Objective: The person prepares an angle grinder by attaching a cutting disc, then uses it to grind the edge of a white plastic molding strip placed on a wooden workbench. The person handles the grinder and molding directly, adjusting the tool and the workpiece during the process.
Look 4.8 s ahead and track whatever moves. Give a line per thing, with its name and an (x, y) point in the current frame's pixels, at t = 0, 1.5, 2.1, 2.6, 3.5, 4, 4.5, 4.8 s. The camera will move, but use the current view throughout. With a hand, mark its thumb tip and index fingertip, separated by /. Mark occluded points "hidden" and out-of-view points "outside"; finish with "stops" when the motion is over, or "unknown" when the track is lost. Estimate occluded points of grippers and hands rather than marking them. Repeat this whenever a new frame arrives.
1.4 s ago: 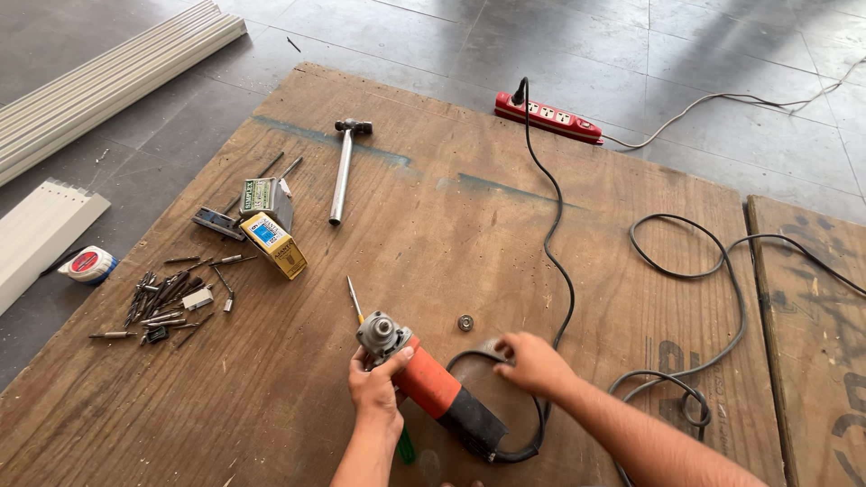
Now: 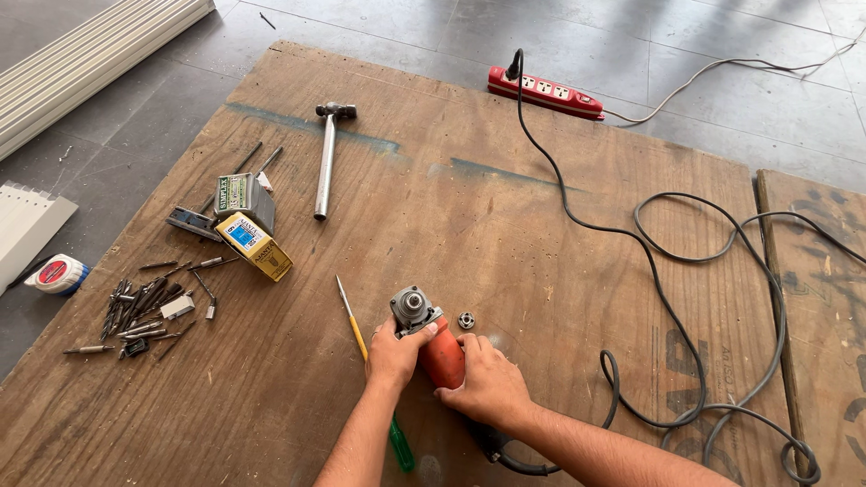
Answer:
orange and black angle grinder: (445, 363) (441, 382) stops
round metal flange nut: (467, 321) (560, 307) (509, 208) (512, 234) (496, 267) (492, 291) stops
left hand: (433, 328)/(414, 317) (386, 389)/(371, 358) (348, 393)/(330, 365) (329, 389)/(311, 365) (309, 395)/(290, 373) (296, 409)/(276, 382) (301, 413)/(282, 386) (307, 392)/(289, 370)
right hand: (439, 398)/(460, 344) (559, 320)/(549, 303) (514, 239)/(493, 221) (510, 246)/(495, 236) (499, 279)/(487, 266) (515, 293)/(492, 279) (441, 304)/(445, 281) (419, 372)/(443, 303)

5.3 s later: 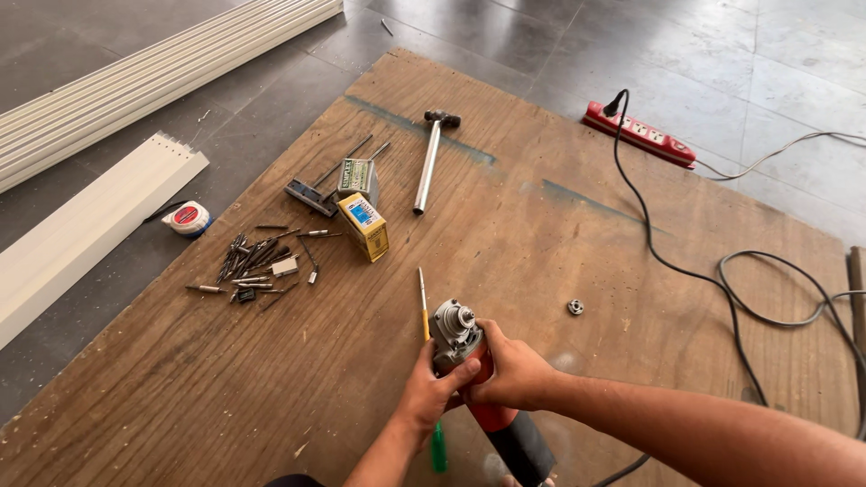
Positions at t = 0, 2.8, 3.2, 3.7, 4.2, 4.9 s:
orange and black angle grinder: (490, 399) hidden (447, 388) (448, 392) (439, 388) (441, 390)
dark green cutting disc: hidden outside (487, 239) (432, 315) (424, 315) (425, 315)
left hand: (468, 363)/(451, 339) (434, 277)/(425, 262) (419, 352)/(406, 331) (434, 356)/(414, 333) (442, 355)/(415, 328) (444, 358)/(418, 329)
right hand: (473, 395)/(478, 323) outside (514, 215)/(509, 202) (447, 306)/(450, 310) (439, 310)/(449, 322) (471, 291)/(473, 306)

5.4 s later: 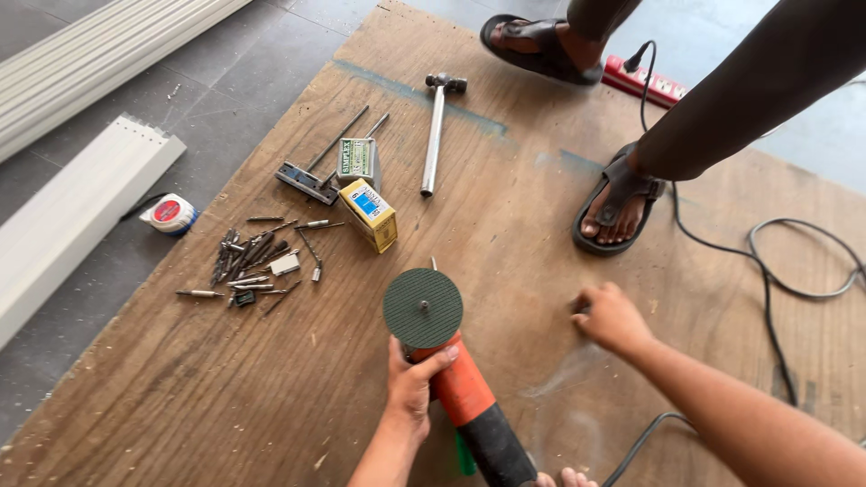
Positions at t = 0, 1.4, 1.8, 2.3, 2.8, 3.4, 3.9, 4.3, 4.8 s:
round metal flange nut: (579, 307) (423, 303) (422, 303) (417, 303) (415, 302) (418, 303) hidden hidden hidden
left hand: (455, 351)/(422, 318) (453, 352)/(417, 322) (453, 350)/(416, 323) (449, 349)/(414, 322) (447, 348)/(410, 319) (451, 348)/(413, 320) (462, 352)/(433, 311) (469, 355)/(439, 310) (471, 363)/(444, 327)
right hand: (575, 318)/(582, 301) (433, 319)/(423, 293) (433, 322)/(447, 298) (433, 330)/(446, 302) (438, 339)/(442, 302) (439, 329)/(438, 298) (419, 353)/(390, 303) (426, 355)/(394, 307) (425, 348)/(398, 295)

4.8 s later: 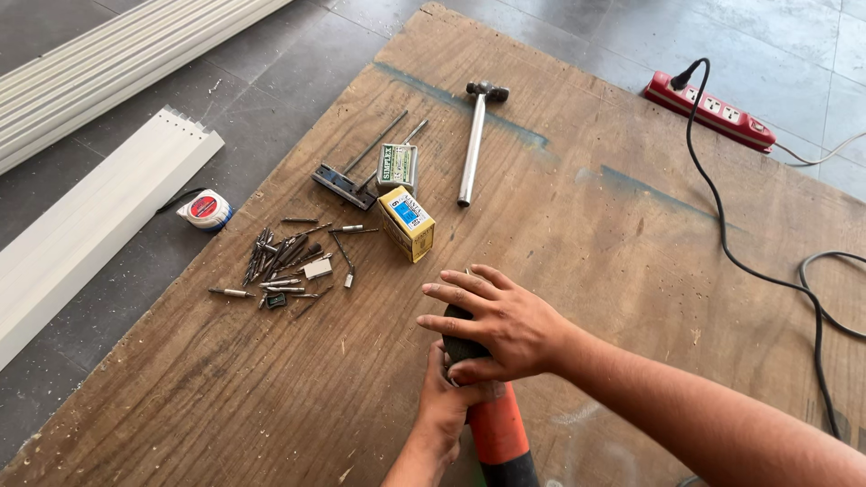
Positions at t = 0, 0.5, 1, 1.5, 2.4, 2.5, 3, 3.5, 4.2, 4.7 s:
orange and black angle grinder: (497, 423) (493, 418) (499, 426) (498, 427) (494, 425) (489, 428) (495, 429) (485, 410) (582, 360) (617, 356)
round metal flange nut: hidden hidden hidden hidden hidden hidden hidden (455, 328) (594, 311) (637, 322)
dark green cutting disc: (464, 333) (464, 324) (463, 328) (460, 332) (461, 332) (459, 334) (460, 335) (448, 317) (563, 291) (608, 292)
yellow screwdriver with green handle: outside outside outside outside outside outside outside outside (469, 381) (281, 425)
left hand: (498, 385)/(470, 343) (494, 376)/(461, 339) (497, 380)/(465, 340) (498, 374)/(467, 333) (494, 378)/(462, 328) (492, 376)/(461, 325) (497, 381)/(464, 331) (478, 370)/(449, 327) (478, 433)/(458, 384) (233, 441)/(250, 415)
right hand: (451, 367)/(428, 309) (444, 338)/(443, 280) (445, 361)/(441, 296) (449, 370)/(433, 308) (450, 378)/(422, 314) (448, 377)/(422, 312) (448, 377)/(427, 315) (463, 388)/(501, 300) (579, 384)/(594, 365) (607, 384)/(635, 362)

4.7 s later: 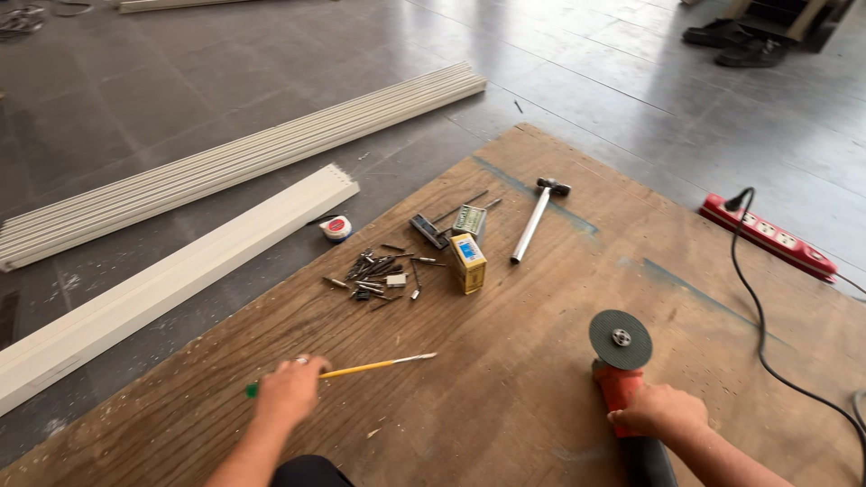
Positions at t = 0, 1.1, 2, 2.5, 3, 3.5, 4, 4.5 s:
dark green cutting disc: (620, 340) hidden hidden hidden (602, 345) stops
yellow screwdriver with green handle: (345, 371) hidden outside outside outside stops
long white molding strip: (156, 304) outside (35, 394) (25, 375) (188, 186) (441, 241) (404, 361) (408, 414)
right hand: (609, 418)/(641, 409) (109, 352)/(87, 341) (109, 363)/(93, 339) (94, 358)/(69, 336) (203, 207)/(176, 169) (444, 286)/(469, 239) outside/(545, 482) outside

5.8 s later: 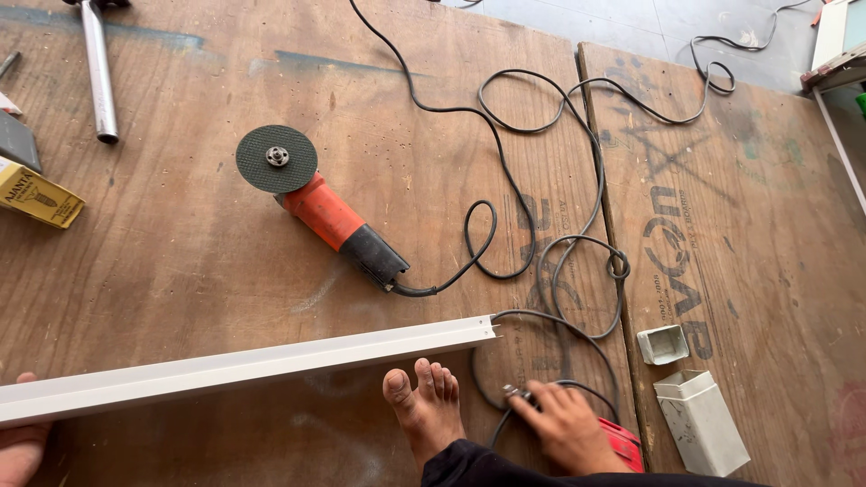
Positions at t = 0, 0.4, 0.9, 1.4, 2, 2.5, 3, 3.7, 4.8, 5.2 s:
long white molding strip: (176, 377) (132, 387) outside outside outside outside (55, 360) (122, 366) (50, 369) (247, 374)
left hand: outside/(11, 373) (1, 393)/(25, 376) (130, 379)/(148, 363) (96, 402)/(78, 444) (72, 401)/outside (69, 384)/outside (70, 342)/(55, 385) (143, 344)/(157, 380) (187, 334)/(67, 373) (368, 371)/(345, 324)
right hand: (546, 418)/(520, 394) (653, 392)/(644, 369) (328, 404)/(320, 358) (334, 397)/(328, 365) (307, 383)/(299, 347) (319, 356)/(309, 352) (397, 310)/(379, 299) (389, 319)/(377, 310) (332, 378)/(317, 346) (506, 318)/(490, 309)

